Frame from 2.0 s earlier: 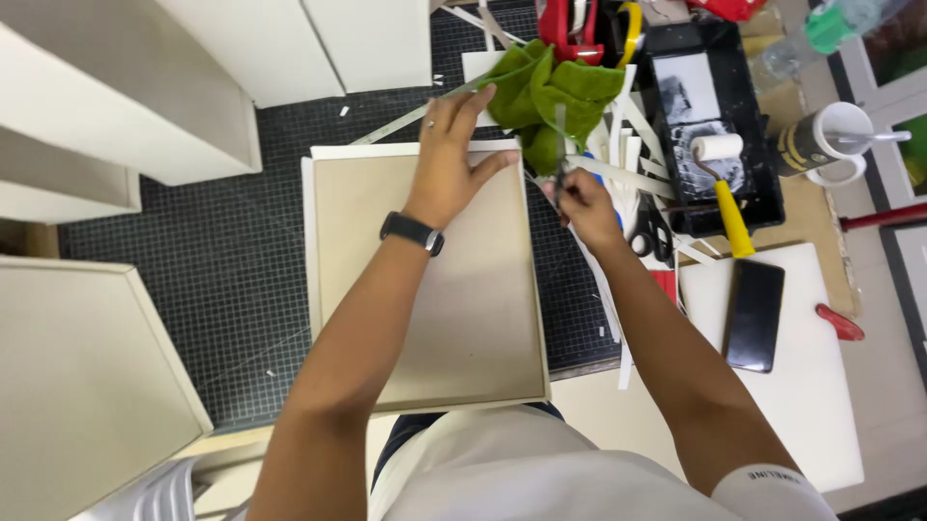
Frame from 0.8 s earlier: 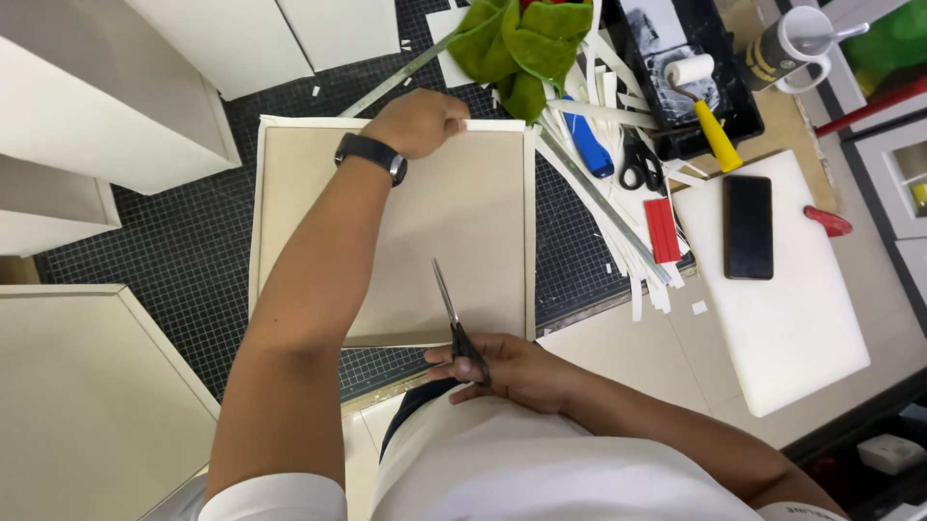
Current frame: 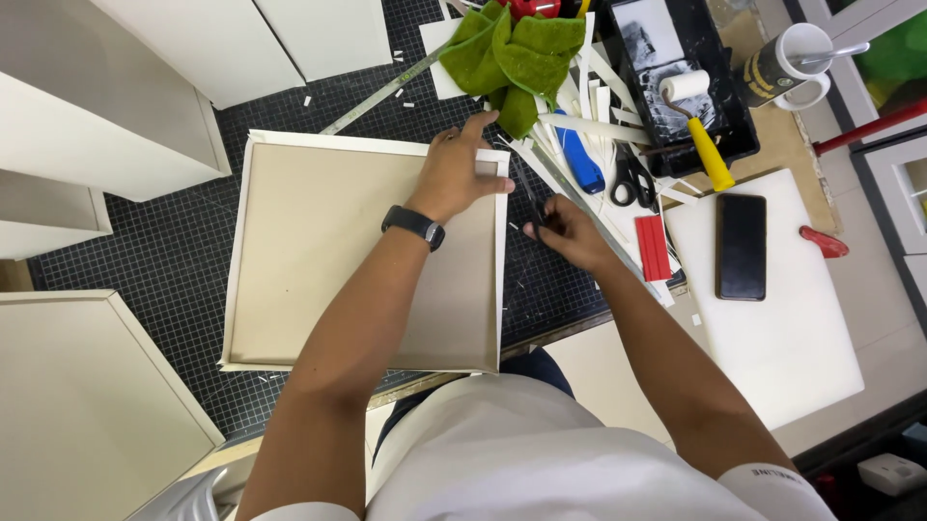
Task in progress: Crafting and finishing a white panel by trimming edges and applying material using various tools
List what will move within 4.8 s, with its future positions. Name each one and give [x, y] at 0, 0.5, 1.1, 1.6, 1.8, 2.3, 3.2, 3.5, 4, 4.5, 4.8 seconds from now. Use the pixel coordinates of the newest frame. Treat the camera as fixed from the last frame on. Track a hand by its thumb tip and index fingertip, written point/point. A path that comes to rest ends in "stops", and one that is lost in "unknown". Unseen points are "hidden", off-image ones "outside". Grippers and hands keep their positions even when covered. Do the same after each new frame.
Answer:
beige box panel with white edges: [368, 253] [368, 253] [381, 264] [393, 294] [398, 301] [390, 268] [362, 282] [357, 277] [353, 303] [312, 309] [315, 291]
black-handled scissors with slim blades: [533, 200] [519, 187] [554, 198] [558, 302] [559, 317] [559, 338] [522, 346] [515, 335] [542, 308] [522, 246] [525, 243]
left hand: [508, 189]/[491, 116] [509, 189]/[494, 115] [516, 219]/[505, 173] [498, 372]/[490, 369] [487, 364]/[494, 342] [517, 333]/[537, 312] [472, 358]/[468, 364] [473, 358]/[469, 359] [437, 431]/[431, 430] [447, 392]/[421, 360] [473, 304]/[461, 294]
right hand: [533, 230]/[546, 219] [526, 216]/[536, 205] [544, 219]/[567, 224] [557, 331]/[571, 324] [558, 345]/[572, 336] [549, 361]/[564, 360] [531, 366]/[552, 347] [521, 363]/[547, 340] [518, 328]/[535, 327] [504, 258]/[508, 255] [510, 262]/[499, 257]

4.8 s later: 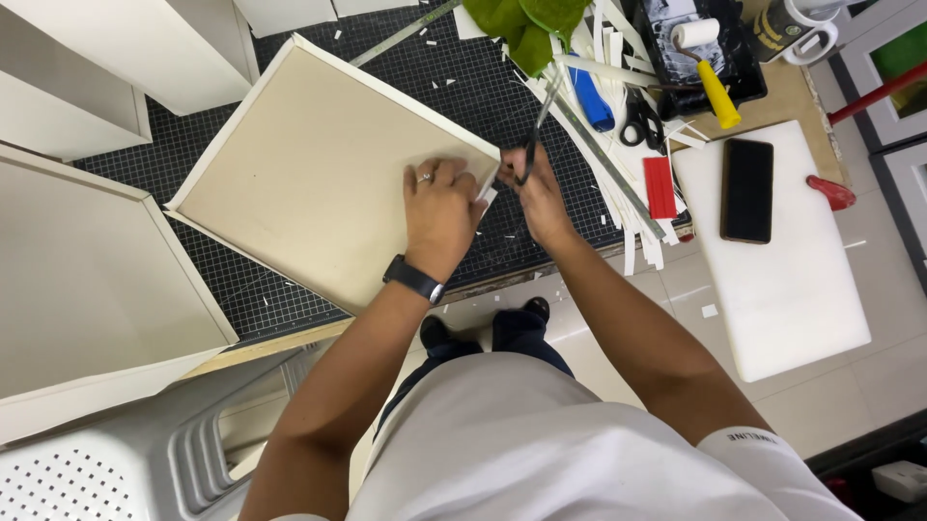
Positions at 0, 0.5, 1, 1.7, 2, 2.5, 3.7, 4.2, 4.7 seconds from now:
beige box panel with white edges: [336, 174] [344, 227] [337, 232] [342, 244] [343, 256] [362, 238] [448, 209] stops
black-handled scissors with slim blades: [535, 137] [542, 248] [507, 277] [511, 279] [514, 210] [461, 162] [520, 103] [520, 103] [558, 130]
left hand: [482, 207]/[471, 195] [478, 292]/[468, 291] [460, 302]/[453, 298] [463, 318]/[454, 315] [474, 340]/[463, 331] [313, 256]/[224, 240] [481, 216]/[458, 148] [481, 215]/[456, 148] [388, 219]/[311, 164]
right hand: [519, 151]/[509, 157] [538, 276]/[555, 255] [515, 289]/[526, 261] [510, 279]/[527, 271] [496, 234]/[501, 234] [452, 194]/[462, 198] [518, 136]/[540, 136] [522, 130]/[539, 132] [548, 125]/[550, 154]

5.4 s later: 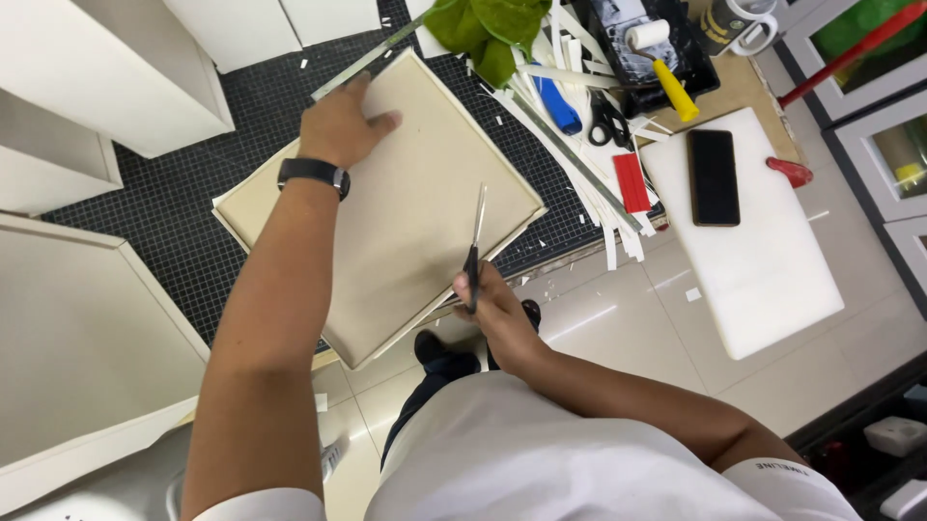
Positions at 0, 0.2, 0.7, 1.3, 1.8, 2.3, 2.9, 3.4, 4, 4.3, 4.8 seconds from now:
beige box panel with white edges: [380, 210] [381, 207] [377, 198] [378, 196] [376, 197] [379, 200] [366, 216] [341, 234] [335, 244] [339, 252] [334, 261]
black-handled scissors with slim blades: [475, 253] [480, 258] [546, 260] [537, 249] [534, 236] [543, 231] [554, 244] [505, 273] [501, 282] [519, 262] [509, 205]
left hand: [398, 112]/[366, 71] [419, 117]/[381, 60] [533, 187]/[533, 175] [533, 222]/[535, 192] [532, 218]/[536, 189] [541, 228]/[519, 187] [511, 245]/[508, 240] [473, 282]/[473, 282] [468, 293]/[468, 293] [476, 312]/[475, 308] [462, 299]/[455, 284]
right hand: [461, 279]/[464, 285] [466, 284]/[479, 298] [531, 282]/[546, 284] [522, 274]/[535, 277] [523, 256]/[538, 262] [530, 250]/[541, 260] [544, 265]/[565, 261] [507, 298]/[525, 270] [502, 296]/[520, 279] [503, 278]/[524, 275] [506, 230]/[526, 231]

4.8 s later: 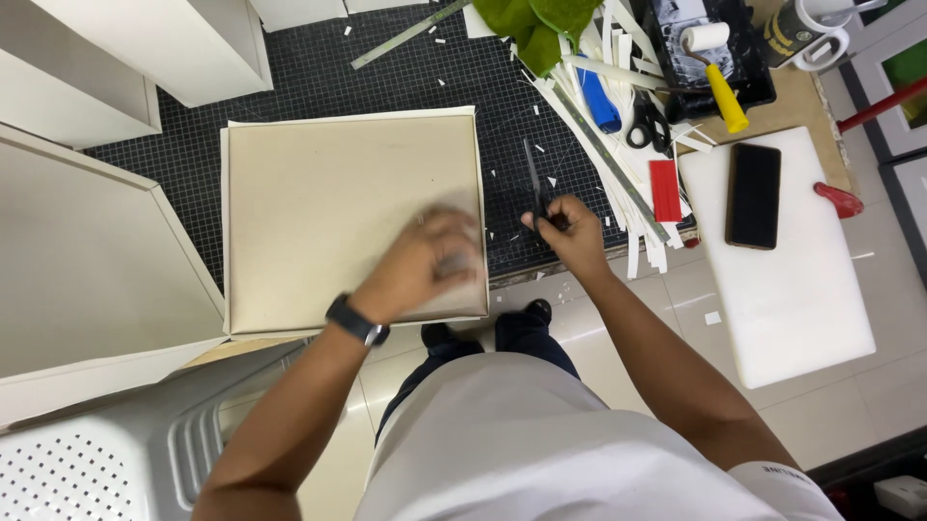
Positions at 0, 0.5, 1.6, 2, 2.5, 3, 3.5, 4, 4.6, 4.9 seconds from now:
black-handled scissors with slim blades: [537, 191] [531, 146] [512, 115] [514, 113] [514, 114] [514, 112] [515, 113] [519, 123] [482, 141] [483, 139]
left hand: [477, 276]/[472, 260] [480, 126]/[456, 110] [485, 135]/[464, 112] [485, 134]/[464, 112] [485, 134]/[464, 113] [484, 136]/[463, 114] [486, 136]/[458, 101] [479, 143]/[461, 94] [467, 134]/[457, 78] [468, 134]/[453, 72]
right hand: [530, 216]/[551, 220] [539, 178]/[551, 167] [543, 131]/[551, 113] [545, 129]/[551, 108] [545, 131]/[550, 113] [543, 127]/[547, 108] [542, 125]/[544, 113] [525, 151]/[532, 154] [486, 175]/[500, 168] [489, 172]/[502, 164]

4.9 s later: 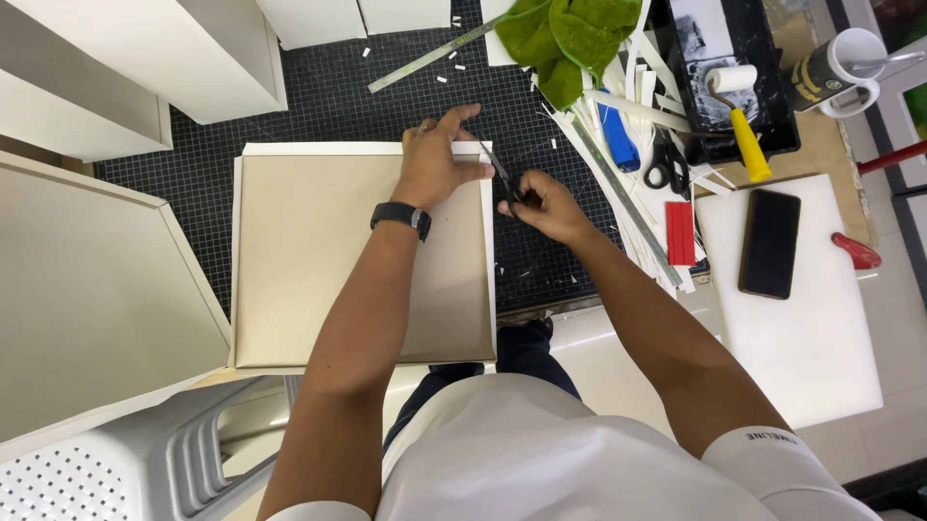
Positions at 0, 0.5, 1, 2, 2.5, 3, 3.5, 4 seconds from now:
beige box panel with white edges: [364, 256] [362, 258] [361, 256] [425, 193] [423, 198] [415, 202] stops
black-handled scissors with slim blades: [501, 174] [502, 175] [529, 219] [590, 299] [580, 289] [561, 259] stops
left hand: [487, 173]/[475, 111] [486, 173]/[471, 112] [281, 219]/[194, 195] [518, 306]/[516, 260] [504, 288]/[499, 284] [479, 283]/[474, 278] [474, 283]/[472, 283] [470, 283]/[468, 282]
right hand: [505, 207]/[519, 200] [506, 205]/[520, 204] [511, 246]/[501, 259] [558, 320]/[564, 312] [572, 316]/[603, 306] [564, 287]/[596, 275] [569, 284]/[598, 274] [569, 274]/[592, 279]

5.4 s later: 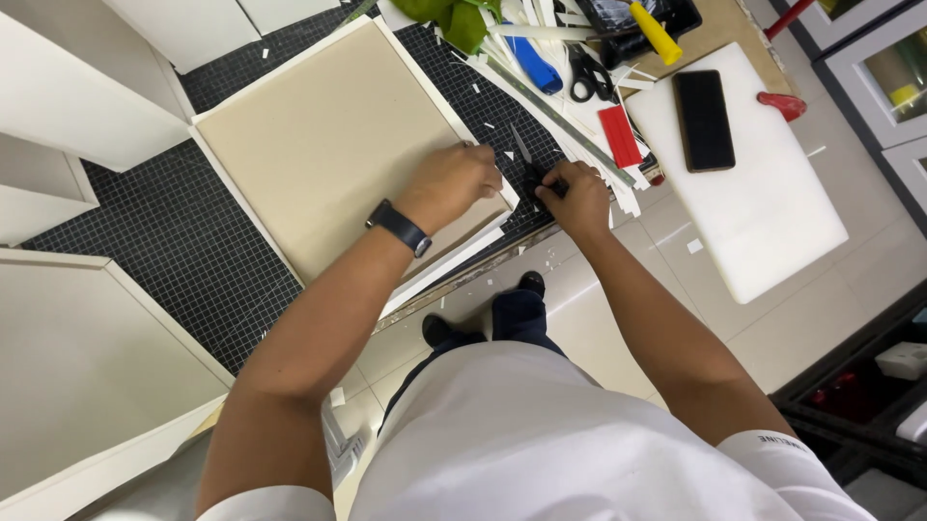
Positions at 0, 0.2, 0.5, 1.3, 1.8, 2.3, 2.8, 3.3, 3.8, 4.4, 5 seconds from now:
beige box panel with white edges: [352, 162] [352, 159] [353, 155] [385, 156] [401, 128] [399, 129] [402, 125] [404, 122] [400, 133] [398, 143] [397, 145]
left hand: [491, 194]/[489, 196] [495, 180]/[490, 181] [539, 101]/[540, 100] [273, 117]/[248, 146] [317, 172]/[262, 159] [476, 42]/[454, 3] [499, 20]/outside [500, 17]/outside [497, 24]/[464, 1] [498, 29]/[460, 13] [497, 32]/[457, 16]
right hand: [542, 191]/[548, 185] [552, 193]/[562, 188] [538, 218]/[543, 217] [474, 186]/[511, 152] [511, 68]/[518, 49] [609, 25]/[617, 14] outside outside outside outside outside

